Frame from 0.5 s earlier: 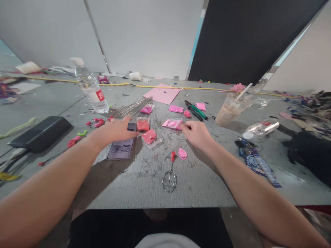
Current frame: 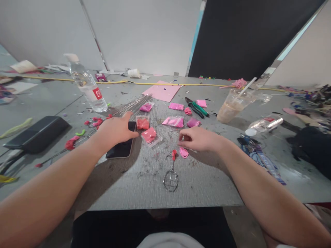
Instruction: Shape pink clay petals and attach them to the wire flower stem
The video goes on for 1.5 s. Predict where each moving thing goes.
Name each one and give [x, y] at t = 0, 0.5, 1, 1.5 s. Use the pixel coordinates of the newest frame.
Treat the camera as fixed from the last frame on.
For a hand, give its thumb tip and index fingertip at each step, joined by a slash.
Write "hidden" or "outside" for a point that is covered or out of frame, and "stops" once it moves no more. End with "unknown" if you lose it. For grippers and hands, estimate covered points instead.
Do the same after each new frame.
small lump of pink clay: [184, 152] [178, 141] [166, 138] [161, 142]
left hand: [139, 132]/[130, 115] [151, 127]/[147, 120] [165, 135]/[167, 141] [164, 136]/[162, 137]
right hand: [180, 145]/[181, 144] [178, 141]/[181, 140] [166, 140]/[168, 141] [167, 135]/[163, 136]

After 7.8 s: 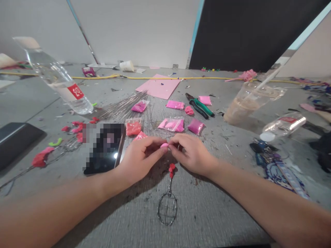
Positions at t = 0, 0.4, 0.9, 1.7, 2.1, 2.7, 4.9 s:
left hand: [168, 148]/[169, 144] [163, 152]/[168, 150] [161, 153]/[168, 149] [165, 156]/[168, 153] [165, 156]/[168, 154] [144, 134]/[143, 129] [130, 133]/[120, 116]
right hand: [169, 147]/[169, 149] [179, 136]/[181, 144] [172, 143]/[170, 143] [182, 143]/[176, 144] [174, 144]/[172, 140] [176, 138]/[175, 136] [176, 139]/[176, 141]

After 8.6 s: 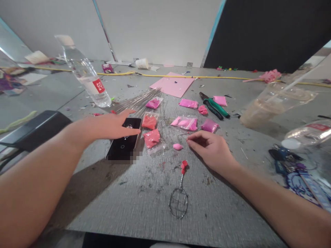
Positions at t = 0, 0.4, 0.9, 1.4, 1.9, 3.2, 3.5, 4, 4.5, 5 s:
left hand: [138, 132]/[132, 113] [143, 132]/[137, 111] [140, 120]/[128, 109] [142, 123]/[130, 109] [144, 131]/[135, 111] [178, 151]/[178, 149] [180, 151]/[183, 145] [181, 153]/[181, 152] [178, 149]/[179, 142] [178, 153]/[181, 155]
right hand: [189, 142]/[188, 141] [188, 140]/[188, 140] [188, 142]/[189, 142] [188, 142]/[188, 140] [191, 138]/[190, 136] [188, 151]/[188, 153] [187, 150]/[188, 153] [185, 149]/[188, 150] [186, 148]/[188, 150] [186, 147]/[187, 151]

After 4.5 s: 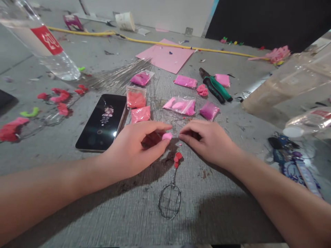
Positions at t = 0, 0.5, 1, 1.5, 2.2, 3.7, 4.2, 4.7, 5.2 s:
left hand: [170, 139]/[172, 130] [171, 144]/[173, 146] [172, 145]/[173, 144] [171, 145]/[173, 143] [170, 146]/[171, 146] stops
right hand: [180, 136]/[182, 139] [181, 136]/[181, 140] [182, 134]/[179, 135] [181, 135]/[179, 133] [181, 138]/[179, 135] [186, 132]/[181, 130] [177, 140]/[180, 139] [176, 146]/[181, 139] [181, 137]/[182, 138]

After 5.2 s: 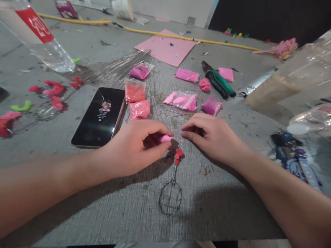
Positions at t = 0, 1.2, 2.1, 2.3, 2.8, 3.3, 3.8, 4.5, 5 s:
right hand: [182, 134]/[183, 135] [190, 127]/[180, 129] [181, 137]/[177, 136] [179, 137]/[179, 139] [181, 133]/[178, 134] [184, 128]/[179, 131] [179, 134]/[179, 138] [182, 137]/[181, 136] [185, 150]/[187, 142]

